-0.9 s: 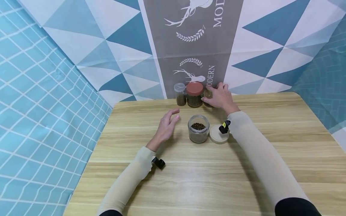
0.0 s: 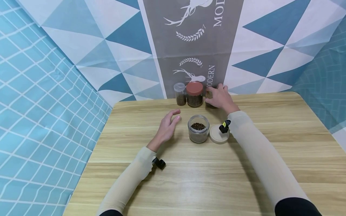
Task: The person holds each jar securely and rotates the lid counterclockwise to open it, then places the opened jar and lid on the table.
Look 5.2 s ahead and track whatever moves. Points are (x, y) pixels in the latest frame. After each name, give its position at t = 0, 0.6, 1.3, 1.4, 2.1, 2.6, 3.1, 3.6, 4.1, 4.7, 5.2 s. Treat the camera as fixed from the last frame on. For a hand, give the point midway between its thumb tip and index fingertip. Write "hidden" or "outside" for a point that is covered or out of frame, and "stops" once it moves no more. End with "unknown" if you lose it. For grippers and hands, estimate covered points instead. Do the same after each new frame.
clear jar of coffee beans: (210, 100) (211, 100) (214, 98) (215, 98) (215, 93) (215, 93) (215, 94) (214, 96) (212, 100) (205, 105) (204, 107)
gold metal lid: (210, 94) (211, 93) (215, 89) (215, 89) (217, 86) (219, 86) (219, 90) (220, 93) (219, 97) (214, 104) (213, 106)
right hand: (203, 94) (205, 94) (208, 88) (209, 87) (210, 84) (212, 85) (213, 88) (213, 89) (212, 94) (206, 101) (204, 103)

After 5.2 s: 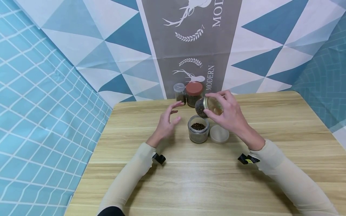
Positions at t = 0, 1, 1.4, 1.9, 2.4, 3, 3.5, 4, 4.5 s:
clear jar of coffee beans: (203, 107) (199, 109) (197, 110) stops
gold metal lid: (212, 106) (209, 108) (207, 109) (206, 110) (205, 109) (204, 108) (205, 108) (204, 108) (203, 111)
left hand: (178, 108) (198, 109) (199, 110) (198, 111) stops
right hand: (204, 103) (200, 105) (198, 107) (196, 108) (196, 108) (199, 104) (197, 106) (196, 107) (196, 112)

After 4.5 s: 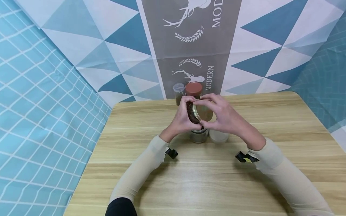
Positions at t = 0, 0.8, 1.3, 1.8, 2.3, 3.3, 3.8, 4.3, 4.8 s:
right hand: (196, 113) (201, 101) (199, 103) (195, 108) (194, 111) (197, 106) (194, 109) (193, 110) (194, 115)

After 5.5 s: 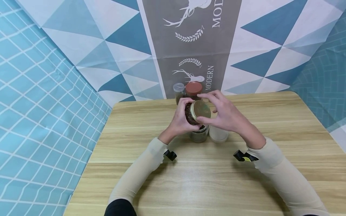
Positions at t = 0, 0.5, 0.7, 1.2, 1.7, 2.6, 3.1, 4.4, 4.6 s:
right hand: (195, 107) (194, 108) (194, 109) (193, 111) (194, 114) (196, 105) (194, 109) (195, 115) (195, 116)

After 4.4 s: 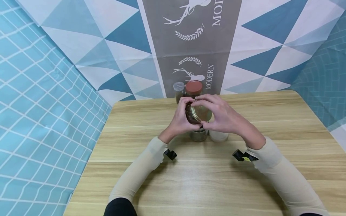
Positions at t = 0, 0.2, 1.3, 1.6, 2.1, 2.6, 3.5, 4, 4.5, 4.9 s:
gold metal lid: (202, 112) (202, 112) (202, 109) (202, 109) (201, 111) (202, 111) (211, 110) (223, 107) (236, 102) (238, 105)
right hand: (195, 114) (195, 115) (193, 106) (193, 108) (195, 114) (196, 115) (206, 112) (217, 109) (231, 105) (232, 107)

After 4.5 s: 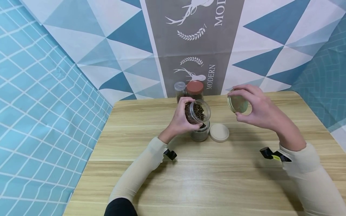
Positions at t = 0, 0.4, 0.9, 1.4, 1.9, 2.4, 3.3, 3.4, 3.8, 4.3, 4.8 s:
clear jar of coffee beans: (197, 112) (198, 112) (198, 112) (198, 112) (198, 113) (198, 112) (197, 109) (196, 110) (188, 110) (176, 112) (171, 111)
gold metal lid: (238, 103) (239, 105) (238, 113) (236, 122) (234, 127) (234, 130) stops
left hand: (195, 112) (196, 112) (196, 112) (195, 113) (195, 113) (195, 113) (195, 110) (194, 110) (186, 110) (174, 112) (168, 112)
right hand: (232, 105) (233, 107) (232, 116) (230, 125) (230, 131) (230, 134) stops

